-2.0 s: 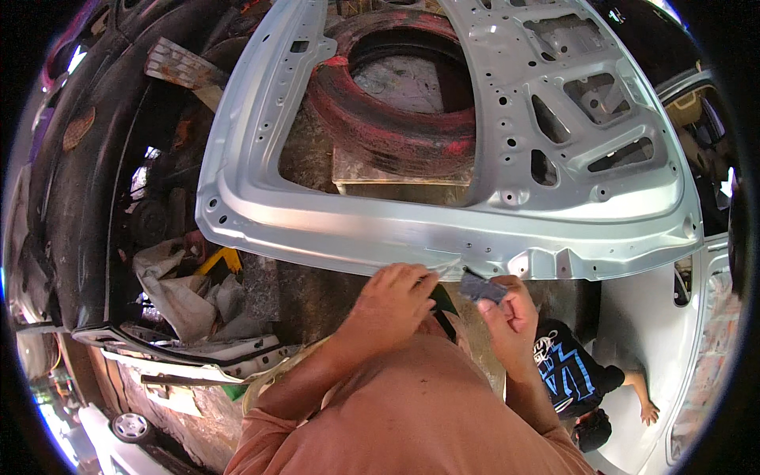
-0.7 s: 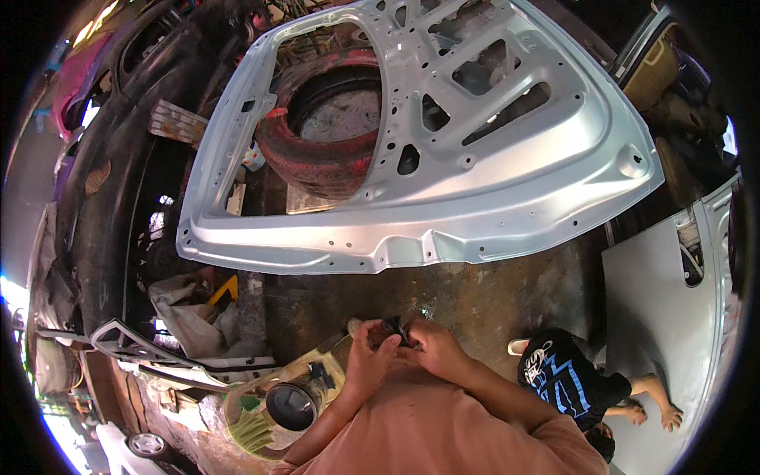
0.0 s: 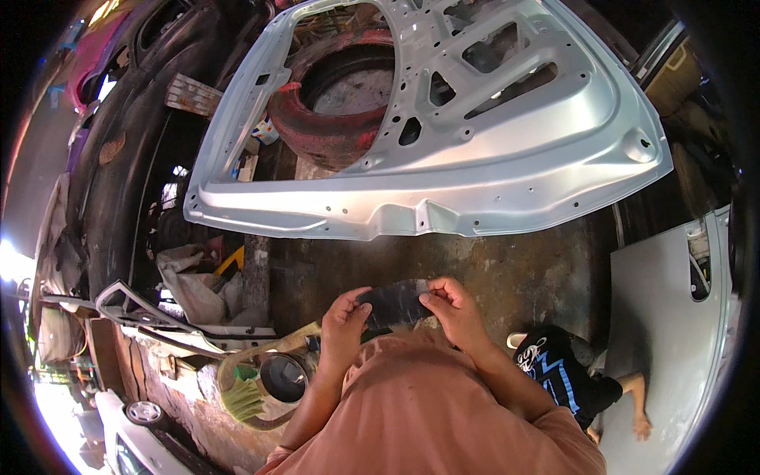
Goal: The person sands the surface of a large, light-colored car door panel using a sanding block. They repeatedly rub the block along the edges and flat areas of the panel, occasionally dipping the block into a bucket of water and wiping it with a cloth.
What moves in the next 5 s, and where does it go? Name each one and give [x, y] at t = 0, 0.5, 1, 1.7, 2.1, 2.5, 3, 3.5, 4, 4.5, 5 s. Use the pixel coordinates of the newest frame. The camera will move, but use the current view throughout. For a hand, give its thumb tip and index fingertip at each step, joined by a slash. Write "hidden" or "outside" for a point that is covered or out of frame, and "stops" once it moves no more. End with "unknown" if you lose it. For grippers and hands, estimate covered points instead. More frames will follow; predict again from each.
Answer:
dark folded sandpaper sheet: [394, 304] [395, 297] [376, 296] [389, 311] [397, 319] [390, 315] [382, 304] [404, 292] [389, 302] [365, 302] [288, 254]
left hand: [367, 307]/[368, 291] [382, 316]/[377, 300] [365, 303]/[372, 295] [397, 334]/[373, 284] [374, 317]/[382, 301] [342, 307]/[370, 300] [373, 314]/[388, 303] [390, 318]/[373, 286] [398, 322]/[381, 300] [357, 311]/[355, 295] [281, 263]/[280, 260]
right hand: [422, 298]/[422, 293] [423, 301]/[418, 291] [412, 311]/[406, 291] [400, 303]/[416, 310] [411, 296]/[423, 315] [440, 277]/[430, 295] [416, 301]/[401, 294] [415, 286]/[419, 285] [392, 308]/[395, 291] [364, 312]/[368, 299] [275, 258]/[280, 250]

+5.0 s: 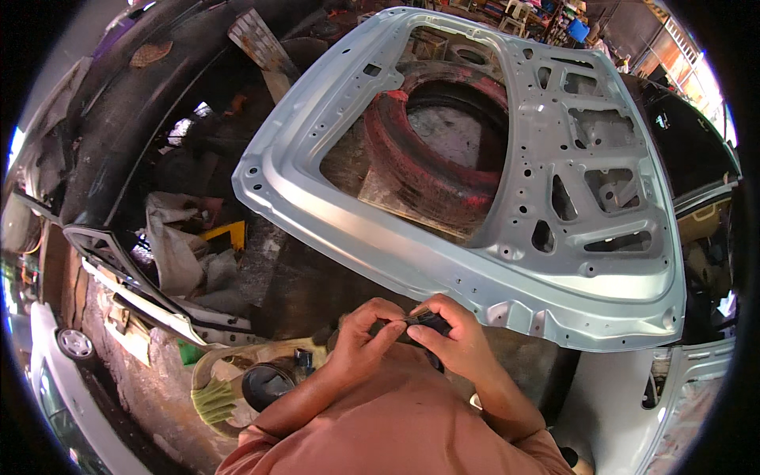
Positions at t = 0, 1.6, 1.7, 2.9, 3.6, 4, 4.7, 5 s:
dark folded sandpaper sheet: [422, 324] [414, 271] [414, 269] hidden hidden [409, 267] [431, 278] [426, 308]
left hand: [400, 326]/[400, 323] [276, 206]/[288, 212] [277, 205]/[288, 211] [279, 207]/[293, 214] [283, 207]/[297, 213] [283, 205]/[299, 213] [290, 227]/[273, 207] [332, 235]/[318, 219]
right hand: [413, 329]/[415, 318] [410, 270]/[403, 264] [415, 272]/[408, 265] [392, 261]/[387, 252] [330, 226]/[324, 219] [411, 267]/[405, 261] [438, 285]/[434, 277] [429, 315]/[427, 306]

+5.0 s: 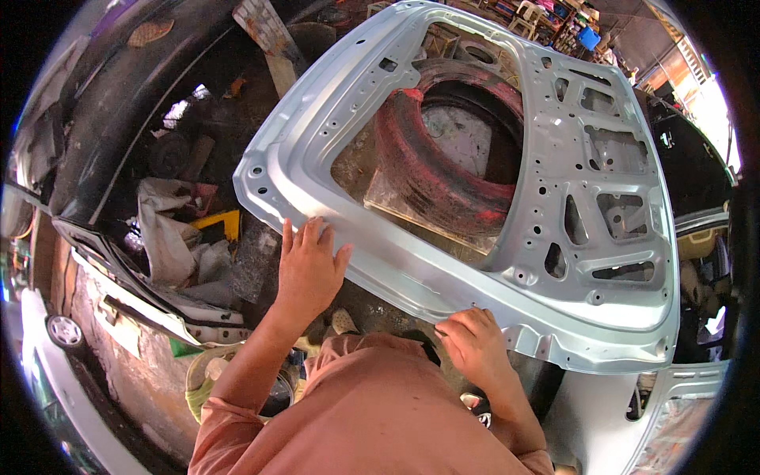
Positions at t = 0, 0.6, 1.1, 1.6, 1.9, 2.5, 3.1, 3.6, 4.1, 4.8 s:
dark folded sandpaper sheet: [441, 331] [512, 384] [531, 393] [533, 387] [525, 379] [523, 375] [520, 374] [517, 371] [515, 373] [478, 353]
left hand: [344, 249]/[329, 230] [409, 285]/[378, 266] [456, 309]/[426, 292] [477, 332]/[466, 311] [421, 321]/[414, 296] [427, 315]/[411, 285] [427, 319]/[424, 298] [367, 280]/[363, 260] [432, 312]/[412, 292] [456, 374]/[455, 359]
right hand: [442, 338]/[442, 330] [509, 375]/[519, 369] [527, 382]/[533, 376] [526, 380]/[534, 374] [517, 383]/[526, 375] [515, 378]/[524, 370] [511, 378]/[519, 369] [510, 375]/[516, 366] [507, 378]/[514, 369] [481, 364]/[491, 337]

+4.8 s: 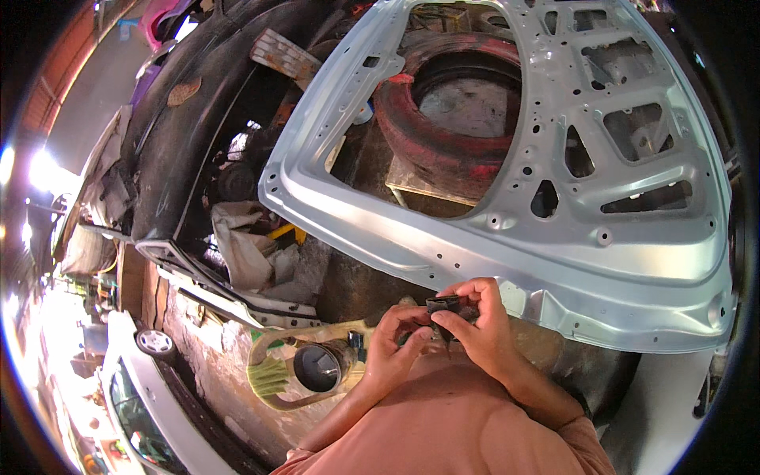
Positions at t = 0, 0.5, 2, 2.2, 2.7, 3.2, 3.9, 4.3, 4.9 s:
dark folded sandpaper sheet: [444, 308] [430, 315] [403, 306] [396, 300] [402, 254] [418, 258] [438, 263] hidden hidden
left hand: [424, 330]/[423, 314] [435, 332]/[426, 315] [392, 316]/[395, 304] [385, 305]/[388, 301] [357, 264]/[356, 264] [334, 222]/[353, 225] stops
right hand: [436, 317]/[456, 290] [434, 321]/[441, 305] [395, 312]/[399, 301] [389, 307]/[392, 295] [405, 256]/[405, 251] [419, 250]/[419, 246] [447, 266]/[443, 263] [444, 268]/[442, 265] [421, 250]/[416, 246]

